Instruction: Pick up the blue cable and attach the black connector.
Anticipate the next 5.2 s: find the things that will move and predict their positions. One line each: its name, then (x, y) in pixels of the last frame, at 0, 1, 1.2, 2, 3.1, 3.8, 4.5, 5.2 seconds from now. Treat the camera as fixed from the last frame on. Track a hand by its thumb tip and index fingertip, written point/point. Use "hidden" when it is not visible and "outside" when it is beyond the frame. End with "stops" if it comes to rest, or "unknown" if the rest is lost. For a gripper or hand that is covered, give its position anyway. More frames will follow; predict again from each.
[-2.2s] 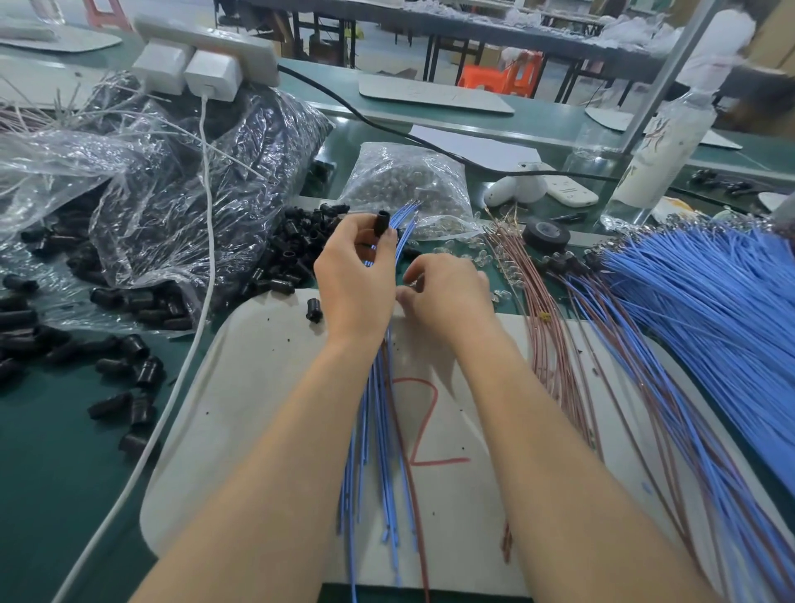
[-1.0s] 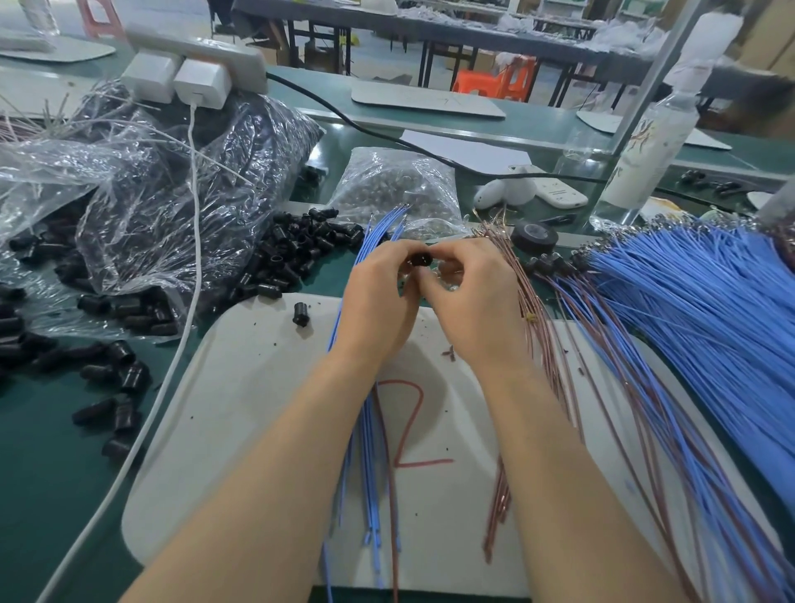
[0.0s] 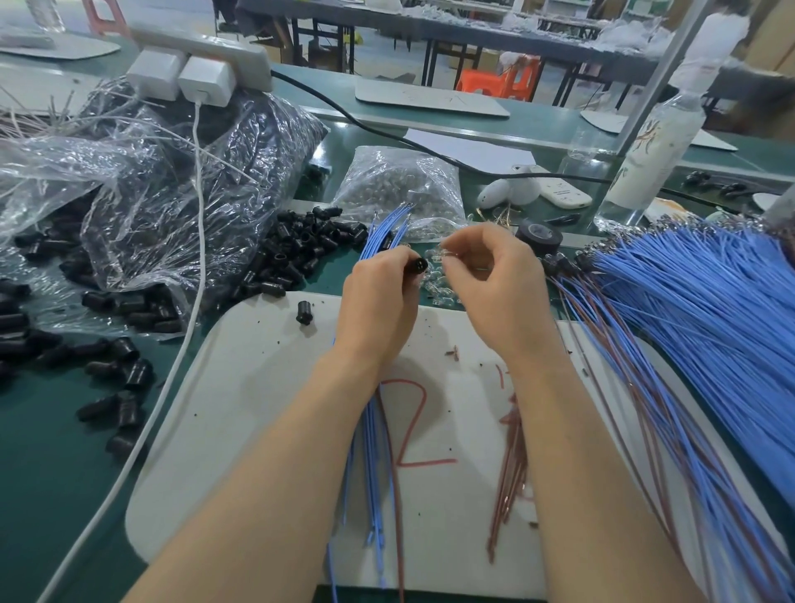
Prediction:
black connector with blue and brown leads: (417, 265) (438, 282) (440, 286) (396, 246) (402, 248) (427, 266) (406, 238) (411, 245)
tiny clear bulb: (441, 252) (452, 275) (456, 279) hidden hidden hidden hidden hidden
left hand: (414, 265)/(419, 265) (437, 286)/(442, 273) (441, 291)/(446, 280) (402, 249)/(399, 245) (408, 253)/(405, 246) (420, 276)/(436, 261) (409, 249)/(413, 234) (412, 254)/(416, 240)
right hand: (449, 257)/(440, 244) (457, 278)/(454, 274) (457, 283)/(458, 276) (475, 271)/(464, 258) (463, 236)/(455, 230) (466, 264)/(466, 253) (485, 292)/(477, 288) (445, 294)/(446, 295)

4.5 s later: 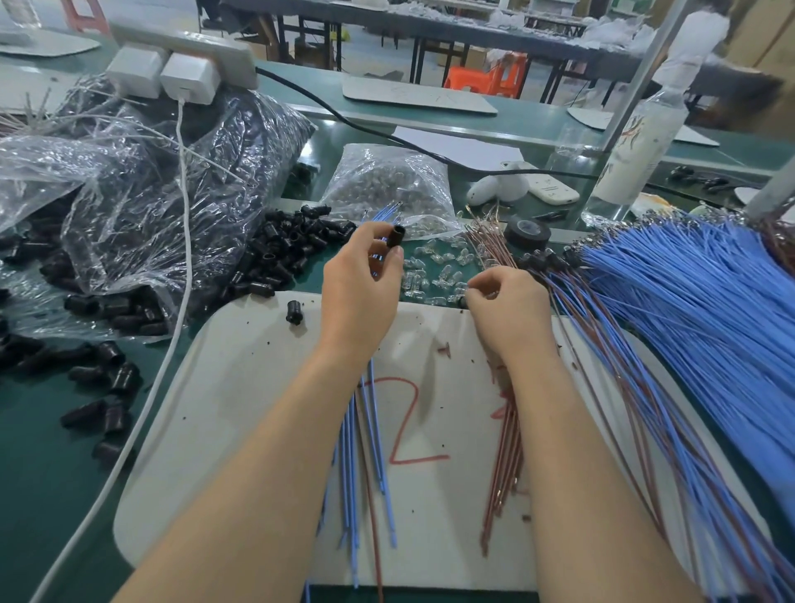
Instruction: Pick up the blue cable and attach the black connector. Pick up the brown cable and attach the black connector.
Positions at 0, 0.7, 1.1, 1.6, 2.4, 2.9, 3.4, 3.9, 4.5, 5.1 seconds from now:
black connector with blue and brown leads: (395, 235) (400, 242) (408, 253) (420, 264) (428, 275) (437, 272) (437, 264) (454, 12) (616, 344) hidden
tiny clear bulb: hidden hidden (431, 247) (433, 260) hidden hidden hidden outside hidden hidden
left hand: (398, 246)/(402, 231) (401, 251)/(405, 237) (404, 261)/(414, 248) (409, 270)/(428, 253) (423, 280)/(439, 260) (436, 279)/(445, 264) (434, 269)/(443, 262) (467, 22)/(465, 38) (617, 309)/(606, 300) (386, 188)/(394, 180)
right hand: (475, 288)/(467, 284) (435, 291)/(436, 292) (441, 251)/(436, 241) (444, 256)/(433, 248) (443, 267)/(436, 264) (451, 257)/(446, 261) (449, 250)/(439, 255) (519, 184)/(474, 203) (619, 362)/(632, 363) (415, 267)/(423, 264)

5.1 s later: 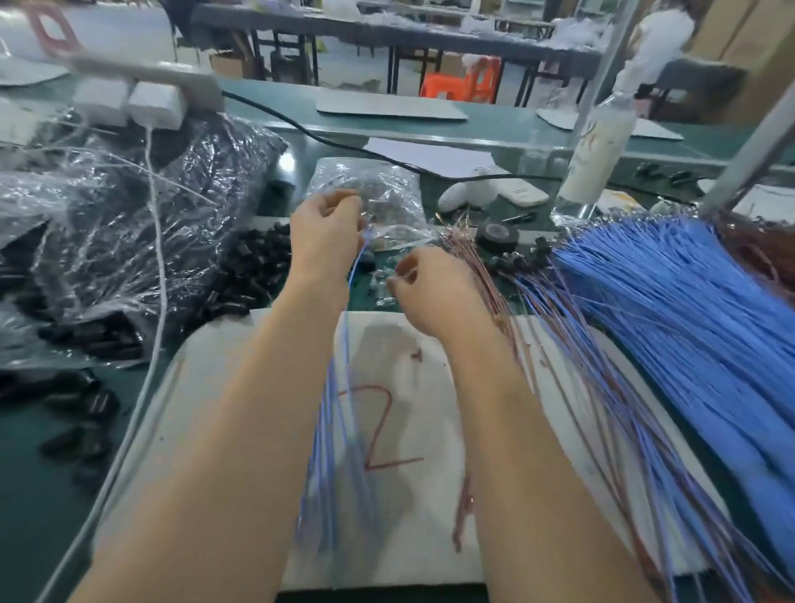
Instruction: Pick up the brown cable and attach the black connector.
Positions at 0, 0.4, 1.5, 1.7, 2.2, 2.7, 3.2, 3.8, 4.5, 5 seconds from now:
black connector: hidden hidden hidden hidden (423, 247) hidden hidden (369, 276) (418, 270) (362, 258)
single blue cable: (347, 336) hidden hidden hidden hidden (346, 273) (367, 266) (394, 258) (507, 225) (522, 234)
small bundle of blue cables: (328, 416) (329, 374) (369, 284) (369, 284) (369, 284) (361, 376) (386, 367) (380, 381) stops
left hand: (355, 204)/(362, 196) (267, 214)/(270, 205) (265, 197)/(264, 181) (270, 199)/(268, 186) (432, 257)/(421, 256) (319, 251)/(315, 249) (361, 268)/(362, 269) (368, 276)/(368, 275) (416, 279)/(425, 275) (365, 264)/(365, 252)
right hand: (389, 277)/(398, 273) (316, 295)/(347, 271) (298, 249)/(307, 240) (303, 249)/(304, 239) (418, 225)/(421, 236) (344, 308)/(377, 302) (377, 290)/(372, 299) (388, 281)/(388, 282) (424, 254)/(410, 264) (495, 225)/(473, 232)

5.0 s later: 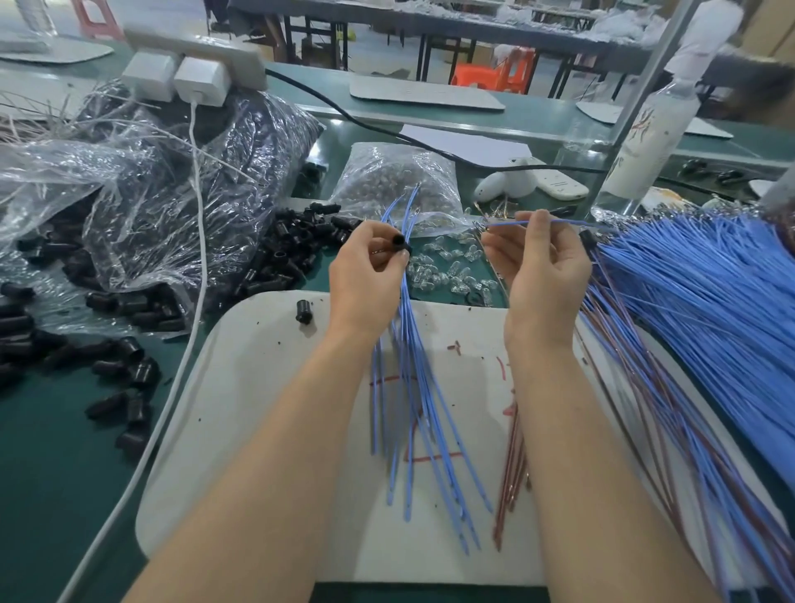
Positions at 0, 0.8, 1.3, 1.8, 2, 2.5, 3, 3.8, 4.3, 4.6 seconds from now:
black connector: (399, 242) (425, 259) (447, 256) (443, 244) (445, 247) (428, 239) (412, 231) (429, 233) (421, 234) (429, 243)
single blue cable: (571, 223) (572, 213) (550, 211) (549, 202) (549, 213) (383, 400) (402, 434) (411, 415) stops
left hand: (401, 249)/(403, 236) (431, 262)/(427, 258) (454, 260)/(446, 258) (453, 247)/(448, 248) (452, 252)/(451, 250) (376, 217)/(398, 238) (419, 246)/(421, 245) (433, 248)/(434, 246) (425, 249)/(431, 248) (429, 254)/(427, 247)
right hand: (541, 213)/(519, 219) (534, 210)/(512, 222) (464, 229)/(456, 242) (459, 222)/(445, 220) (495, 213)/(470, 207) (364, 278)/(356, 252) (433, 254)/(430, 265) (427, 260)/(417, 272) (417, 272)/(407, 285) (424, 272)/(418, 283)

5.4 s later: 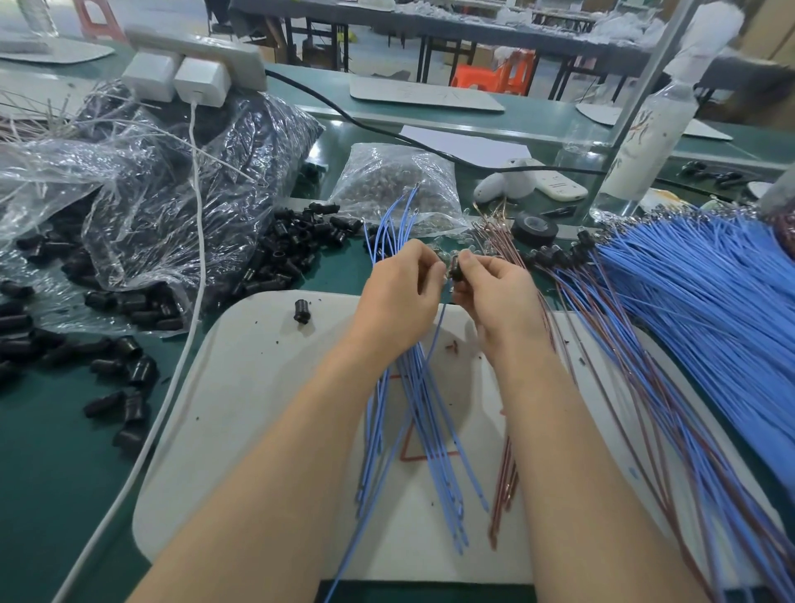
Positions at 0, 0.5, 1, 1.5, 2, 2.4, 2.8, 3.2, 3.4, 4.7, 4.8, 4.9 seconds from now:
black connector: (456, 267) (455, 253) (405, 227) (410, 231) (430, 238) (422, 234) (403, 227) hidden hidden (466, 265) (463, 264) (458, 260)
single blue cable: (407, 416) (402, 416) (399, 425) (411, 431) (404, 424) (407, 424) (411, 430) (422, 420) (381, 417) (409, 421) stops
single brown cable: hidden hidden hidden hidden hidden hidden hidden hidden hidden (600, 232) (588, 232) (562, 234)
left hand: (440, 259)/(438, 270) (453, 263)/(445, 254) (415, 238)/(409, 233) (419, 234)/(416, 237) (440, 247)/(433, 250) (431, 242)/(426, 244) (413, 229)/(415, 234) (369, 228)/(377, 236) (384, 236)/(391, 242) (464, 273)/(476, 275) (459, 271)/(472, 276) (455, 269)/(465, 272)
right hand: (461, 251)/(455, 263) (457, 243)/(452, 249) (404, 275)/(393, 286) (417, 269)/(410, 279) (418, 264)/(414, 271) (417, 270)/(413, 279) (407, 278)/(404, 287) (379, 346)/(375, 340) (437, 293)/(440, 305) (567, 239)/(574, 228) (547, 232)/(545, 225) (486, 239)/(474, 246)

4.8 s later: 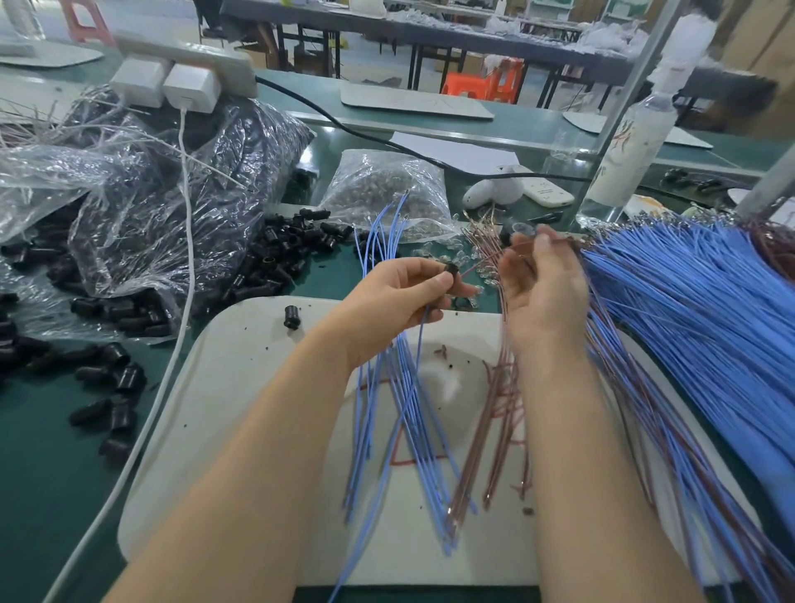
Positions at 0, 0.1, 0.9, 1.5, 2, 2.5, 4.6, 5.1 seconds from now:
black connector: (451, 270) (446, 265) (440, 282) (443, 285) (441, 283) (440, 281) (396, 232) hidden
single blue cable: (399, 425) (398, 425) (384, 426) (384, 427) (382, 428) (382, 429) (371, 426) hidden
single brown cable: (571, 239) (547, 240) (612, 216) (614, 215) (580, 204) (572, 203) (364, 426) (360, 426)
left hand: (447, 277)/(460, 281) (443, 275)/(454, 277) (445, 288)/(449, 284) (447, 290)/(451, 285) (443, 289)/(447, 282) (444, 285)/(445, 279) (393, 243)/(397, 246) unknown
right hand: (533, 238)/(530, 231) (473, 245)/(462, 252) (559, 228)/(538, 223) (559, 226)/(535, 226) (496, 235)/(487, 242) (466, 246)/(459, 253) (393, 258)/(401, 271) (413, 274)/(400, 287)

